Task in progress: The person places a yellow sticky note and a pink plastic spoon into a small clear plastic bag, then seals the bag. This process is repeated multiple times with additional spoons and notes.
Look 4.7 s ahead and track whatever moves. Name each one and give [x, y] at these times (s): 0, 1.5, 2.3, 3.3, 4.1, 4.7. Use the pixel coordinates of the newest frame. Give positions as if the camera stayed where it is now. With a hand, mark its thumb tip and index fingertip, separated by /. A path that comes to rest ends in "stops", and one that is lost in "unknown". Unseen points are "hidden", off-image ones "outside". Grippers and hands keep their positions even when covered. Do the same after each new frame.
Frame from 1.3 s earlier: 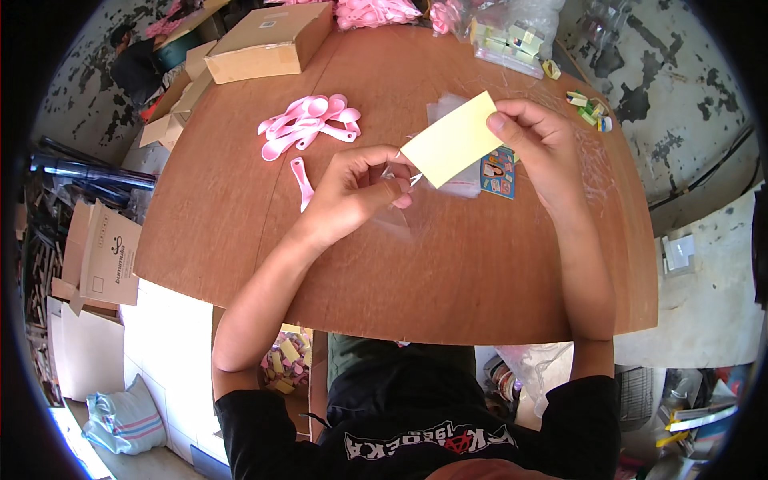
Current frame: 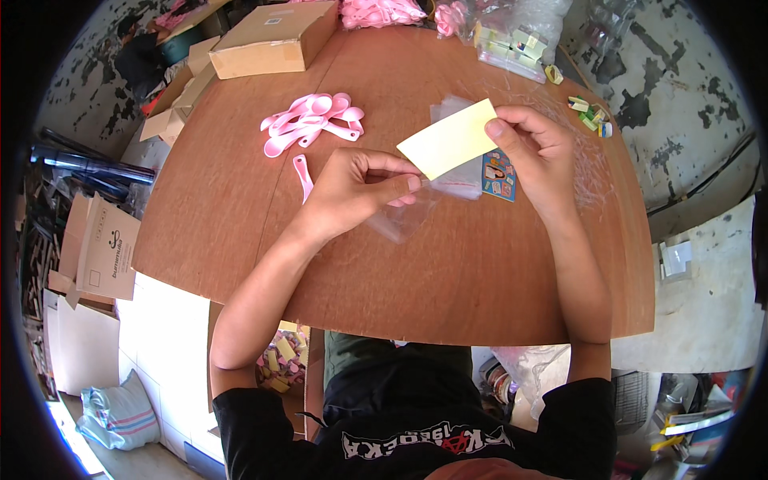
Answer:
yellow sticky note: [451, 139] [411, 221] [409, 229] [406, 212] [403, 215] [396, 236]
clear plastic bag: [402, 210] [422, 205] [423, 205] [414, 193] [414, 198] [406, 215]
pink plastic spoon: [306, 182] [306, 182] hidden [460, 118] [465, 129] [417, 196]
left hand: [415, 181]/[420, 176] [441, 202]/[439, 173] [438, 223]/[451, 178] [427, 183]/[432, 180] [428, 185]/[431, 176] [415, 166]/[427, 151]
right hand: [490, 126]/[484, 115] [455, 120]/[438, 107] [429, 144]/[425, 117] [488, 102]/[495, 87] [482, 115]/[501, 79] [441, 154]/[449, 149]

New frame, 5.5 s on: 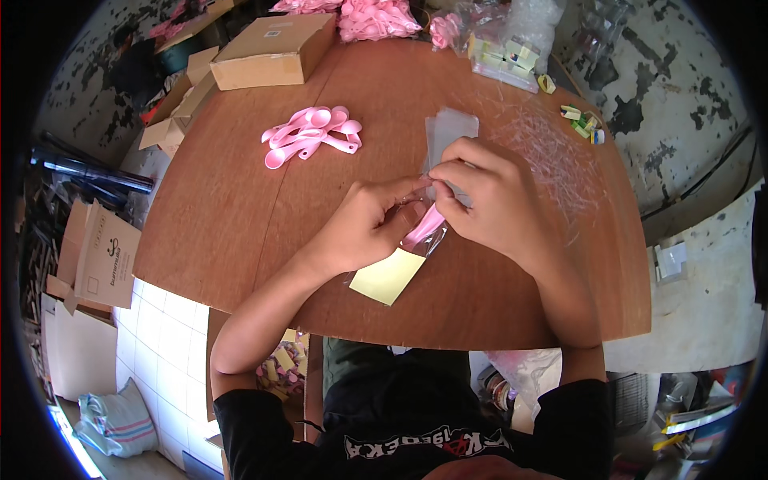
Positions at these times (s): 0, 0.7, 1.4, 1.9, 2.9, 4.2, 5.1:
yellow sticky note: [388, 272] [403, 269] [404, 237] [421, 222] [436, 245] hidden hidden
clear plastic bag: [401, 250] [415, 244] [412, 210] [426, 201] [439, 222] hidden hidden
pink plastic spoon: [416, 235] [427, 230] [419, 204] [419, 200] [451, 215] hidden hidden
left hand: [408, 213]/[431, 191] [414, 213]/[434, 175] [414, 179]/[409, 134] [420, 190]/[386, 111] [423, 193]/[433, 184] [414, 216]/[420, 205] [308, 398]/[310, 374]
right hand: [445, 188]/[455, 190] [508, 156]/[512, 154] [440, 186]/[434, 170] [451, 140]/[447, 130] [463, 199]/[454, 193] [460, 227]/[459, 212] [449, 207]/[451, 184]

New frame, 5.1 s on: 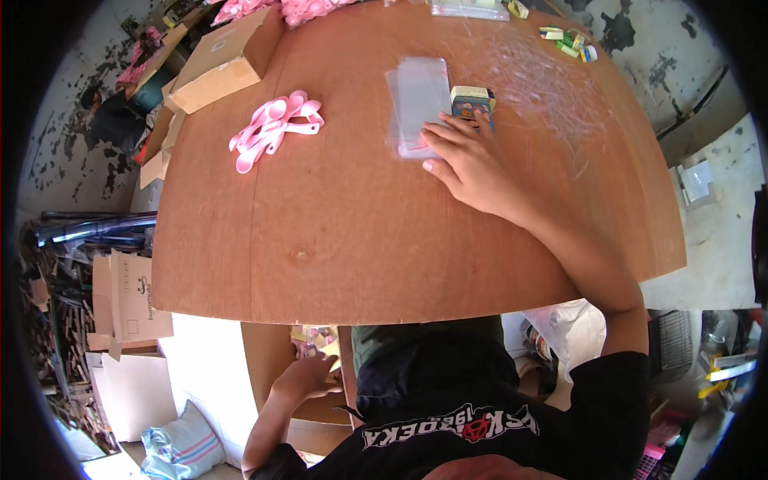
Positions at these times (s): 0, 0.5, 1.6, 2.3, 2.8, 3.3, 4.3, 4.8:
clear plastic bag: [424, 106] [430, 104] [349, 129] [322, 145] [357, 185] [375, 225] [368, 227] [355, 192]
yellow sticky note: hidden hidden hidden [502, 273] [505, 105] [418, 161] [386, 202] [372, 204]
left hand: [337, 382]/[337, 358] [419, 247]/[432, 216] [341, 122]/[343, 111] [326, 138]/[338, 132] [370, 177]/[380, 174] [395, 199]/[404, 199] [400, 199]/[405, 183] [397, 200]/[380, 142]
right hand: [434, 161]/[431, 135] [431, 129]/[433, 128] [479, 153]/[478, 130] [547, 262]/[539, 250] [538, 99]/[535, 97] [444, 136]/[453, 133] [412, 167]/[413, 157] [403, 173]/[388, 175]

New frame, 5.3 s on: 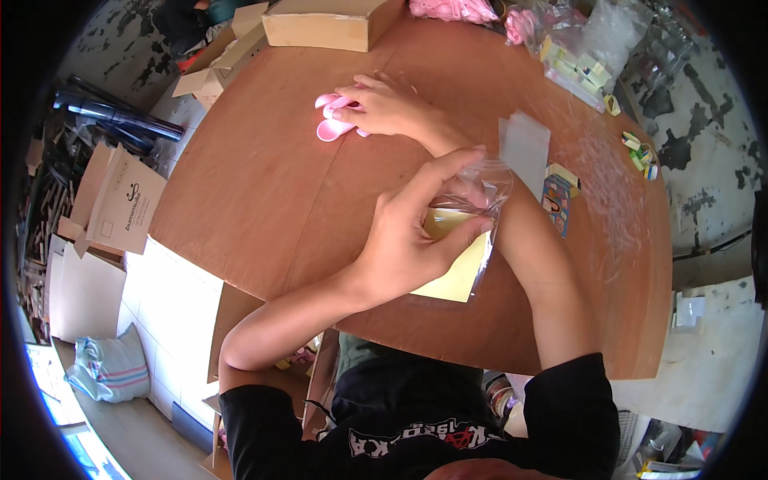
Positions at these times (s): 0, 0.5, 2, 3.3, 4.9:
bunch of pink plastic spoons: [342, 116] [399, 149] [429, 148] stops
clear plastic bag: [462, 234] [470, 245] [464, 246] [497, 269] [512, 265]
yellow sticky note: [454, 254] [461, 261] [455, 258] [479, 292] [489, 307]
pink plastic spoon: hidden hidden [560, 195] [517, 248] [518, 270]
left hand: [484, 226]/[481, 153] [492, 231]/[500, 157] [487, 224]/[485, 161] [509, 246]/[509, 169] [505, 243]/[513, 196]
right hand: [341, 111]/[344, 89] [414, 157]/[408, 131] [595, 169]/[581, 165] [534, 224]/[531, 209] [709, 216]/[705, 204]

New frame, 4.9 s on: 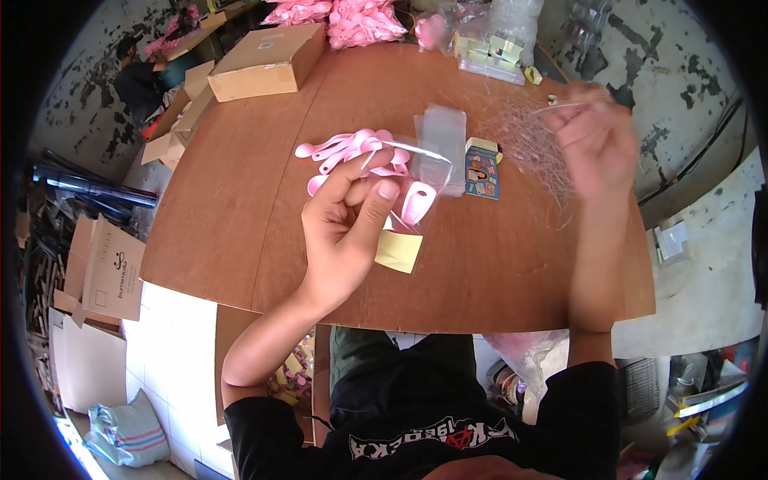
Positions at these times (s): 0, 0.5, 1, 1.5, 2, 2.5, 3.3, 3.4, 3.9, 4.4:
clear plastic bag: [406, 210] [442, 218] [449, 222] [431, 237] [429, 249] [434, 254] [433, 265] [406, 295] [316, 384] hidden
yellow sticky note: [397, 250] [427, 245] [429, 249] [430, 252] [426, 264] [433, 265] [431, 276] [404, 305] [314, 392] hidden
pink plastic spoon: [413, 212] [445, 212] [444, 224] [427, 221] [425, 230] [428, 228] [428, 243] [403, 274] [321, 366] hidden
left hand: [389, 191]/[391, 157] [429, 191]/[432, 183] [452, 245]/[429, 168] [435, 234]/[434, 207] [417, 216]/[430, 204] [412, 222]/[426, 208] [405, 239]/[423, 239] [409, 247]/[420, 236] [329, 385]/[331, 365] [404, 417]/[417, 396]
right hand: [605, 108]/[594, 99] [504, 190]/[492, 152] [459, 182]/[449, 171] [456, 214]/[445, 193] [452, 218]/[447, 208] [465, 221]/[456, 211] [474, 246]/[459, 235] [459, 253]/[451, 232] [456, 208]/[458, 182] [446, 181]/[447, 176]

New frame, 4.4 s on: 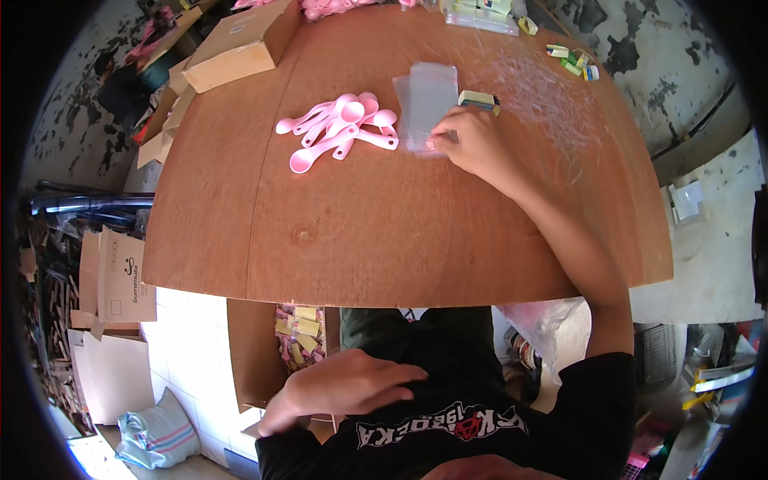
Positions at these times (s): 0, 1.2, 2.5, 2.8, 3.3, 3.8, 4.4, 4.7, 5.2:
clear plastic bag: [432, 110] [420, 132] [383, 203] [378, 175] [369, 160] [390, 195] [393, 178] [380, 199] [345, 240]
yellow sticky note: hidden hidden [468, 124] [402, 200] [393, 184] [436, 96] [401, 168] [386, 217] [355, 265]
left hand: [408, 400]/[421, 377] [393, 151]/[396, 135] [391, 180]/[400, 171] [392, 169]/[361, 126] [389, 180]/[375, 125] [394, 180]/[390, 143] [385, 166]/[384, 130] [392, 174]/[398, 156] [372, 239]/[349, 188]
right hand: [434, 140]/[435, 135] [451, 127]/[446, 125] [506, 89]/[498, 79] [429, 154]/[413, 152] [424, 130]/[403, 130] [487, 72]/[483, 60] [423, 143]/[425, 135] [413, 188]/[401, 171] [380, 143]/[369, 135]

